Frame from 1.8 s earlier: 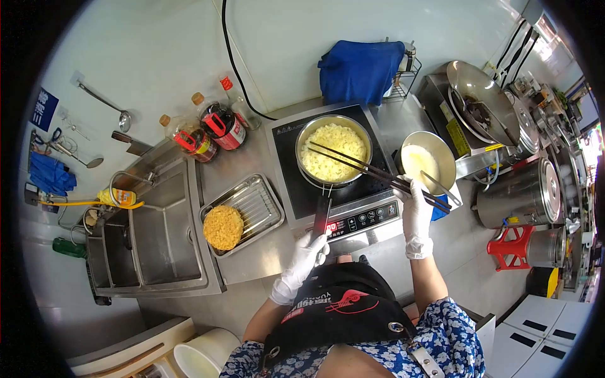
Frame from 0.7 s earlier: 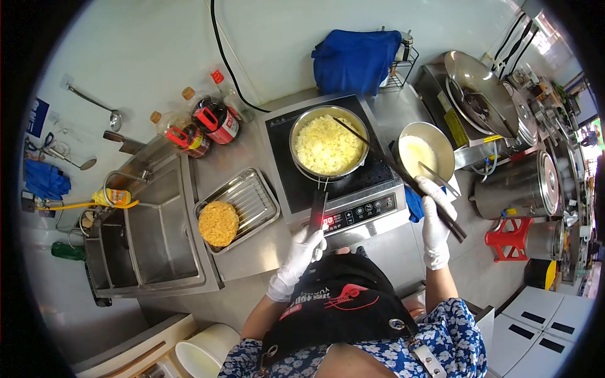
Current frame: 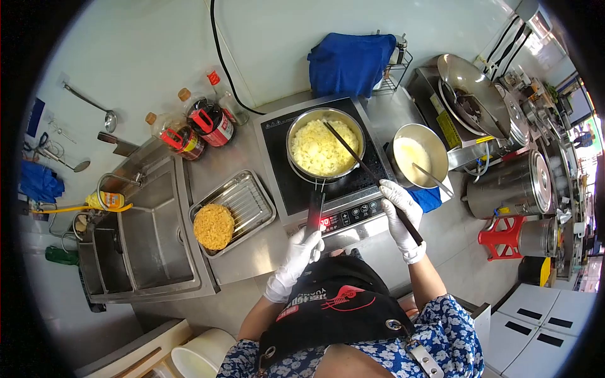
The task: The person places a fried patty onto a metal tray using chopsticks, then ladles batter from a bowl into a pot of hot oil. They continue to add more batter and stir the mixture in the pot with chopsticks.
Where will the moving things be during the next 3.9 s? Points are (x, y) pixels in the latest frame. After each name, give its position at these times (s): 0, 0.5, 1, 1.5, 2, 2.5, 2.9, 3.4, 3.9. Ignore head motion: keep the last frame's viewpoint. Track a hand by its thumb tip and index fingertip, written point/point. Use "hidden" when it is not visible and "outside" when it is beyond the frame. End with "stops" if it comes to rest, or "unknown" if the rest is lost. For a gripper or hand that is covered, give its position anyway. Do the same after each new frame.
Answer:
long dark chopsticks: (374, 180) (374, 181) (390, 189) (399, 185) (434, 187) (447, 177) (421, 169) stops
left hand: (318, 234)/(324, 232) (316, 235)/(323, 231) (319, 231)/(326, 229) (318, 229)/(327, 228) (320, 229)/(327, 228) (320, 229)/(324, 223) (321, 232)/(325, 227) (324, 240)/(323, 236) (368, 265)/(367, 251)
right hand: (384, 201)/(383, 189) (382, 204)/(381, 192) (398, 211)/(403, 195) (441, 204)/(429, 195) (468, 217)/(459, 206) (442, 203)/(451, 192) (423, 190)/(423, 177) (441, 228)/(449, 212) (425, 297)/(427, 291)

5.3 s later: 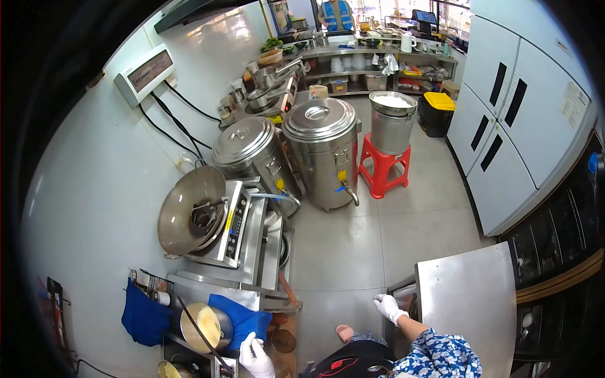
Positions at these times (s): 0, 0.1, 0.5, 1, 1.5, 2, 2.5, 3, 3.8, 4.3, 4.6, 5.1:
long dark chopsticks: (202, 335) (202, 335) (202, 335) (202, 335) (202, 335) (202, 335) (206, 341) (187, 348) (176, 374) (176, 377) (183, 363) (182, 370)
left hand: (253, 341)/(254, 335) (252, 341)/(253, 335) (247, 342)/(247, 336) (248, 341)/(248, 336) (235, 358)/(231, 352) outside outside outside outside stops
right hand: (375, 301)/(375, 299) (371, 304)/(370, 301) (360, 301)/(360, 298) (360, 303)/(361, 301) (342, 304)/(344, 300) (245, 351)/(234, 349) (216, 357)/(202, 351) (190, 362)/(185, 358) outside outside (176, 357)/(176, 358) (172, 366)/(172, 364)

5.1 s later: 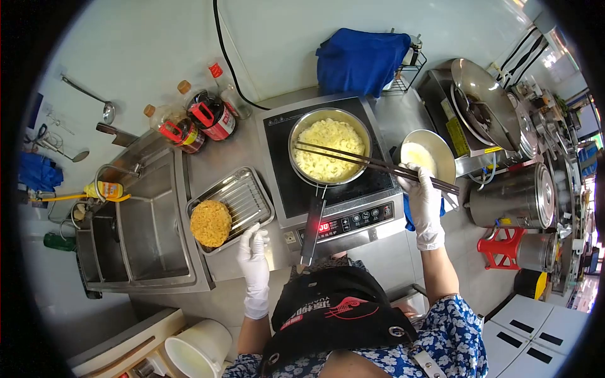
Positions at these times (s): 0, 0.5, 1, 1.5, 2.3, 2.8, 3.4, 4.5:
long dark chopsticks: (378, 164) (396, 169) (386, 184) (380, 183) (393, 181) (383, 178) (380, 190) (381, 200)
left hand: (259, 235)/(258, 226) (259, 236)/(258, 227) (258, 238)/(258, 228) (252, 243)/(251, 234) (249, 245)/(250, 236) (248, 248)/(248, 238) (257, 245)/(257, 237) (298, 226)/(307, 224)
right hand: (423, 169)/(415, 164) (441, 184)/(430, 177) (400, 210)/(399, 196) (397, 207)/(395, 192) (416, 206)/(414, 190) (403, 198)/(400, 184) (404, 212)/(398, 198) (386, 227)/(386, 217)

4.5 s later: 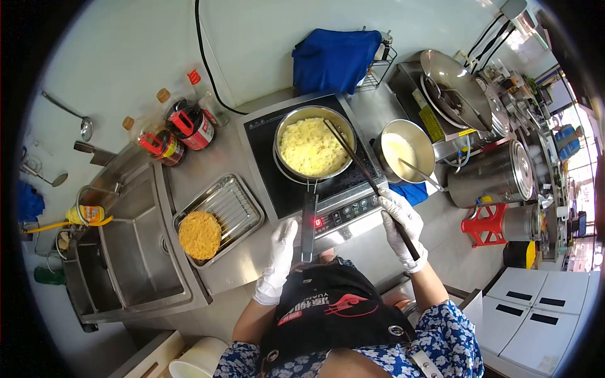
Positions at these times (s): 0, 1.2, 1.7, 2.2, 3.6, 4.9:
long dark chopsticks: (373, 186) (398, 189) (428, 182) (373, 167) (407, 194) (381, 187)
round yellow battered patty: (313, 147) (313, 147) (313, 147) (313, 147) (303, 155) (305, 154)
left hand: (294, 223)/(302, 221) (290, 224)/(300, 221) (291, 224)/(295, 220) (276, 228)/(283, 225) (321, 233)/(321, 237) (322, 233)/(322, 237)
right hand: (383, 210)/(382, 200) (399, 227)/(401, 207) (446, 189)/(433, 179) (426, 166)/(415, 163) (445, 218)/(439, 202) (397, 187)/(388, 186)

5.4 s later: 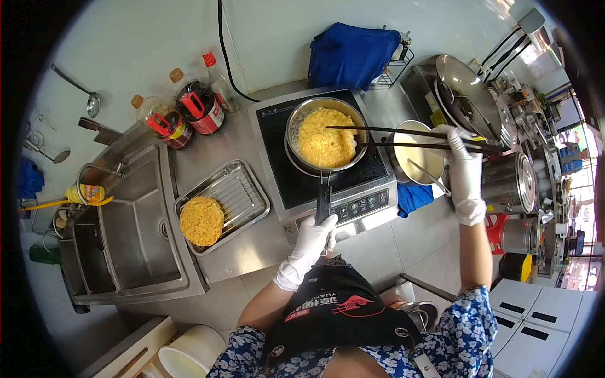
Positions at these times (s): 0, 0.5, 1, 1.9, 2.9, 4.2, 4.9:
long dark chopsticks: (414, 138) (435, 143) (421, 160) (409, 172) (380, 162) (379, 165) (393, 174)
left hand: (336, 218)/(335, 226) (322, 215)/(324, 217) (287, 222)/(296, 220) (276, 228)/(283, 224) (274, 231)/(282, 228) stops
right hand: (453, 131)/(442, 131) (458, 136)/(450, 134) (445, 174)/(443, 165) (423, 193)/(425, 181) (388, 180)/(390, 168) (392, 184)/(391, 172) (401, 193)/(403, 182)

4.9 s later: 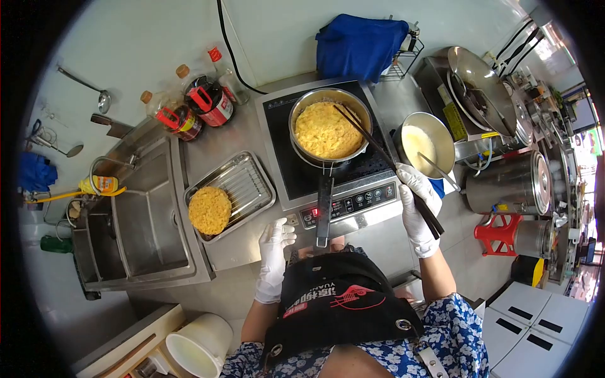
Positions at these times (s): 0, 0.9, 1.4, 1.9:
long dark chopsticks: (391, 165) (392, 162) (410, 157) (406, 169)
left hand: (279, 223)/(286, 221) (282, 222)/(289, 220) (292, 221)/(299, 220) (297, 215)/(305, 216)
right hand: (400, 185)/(402, 174) (403, 182)/(404, 169) (453, 185)/(444, 172) (459, 193)/(448, 186)

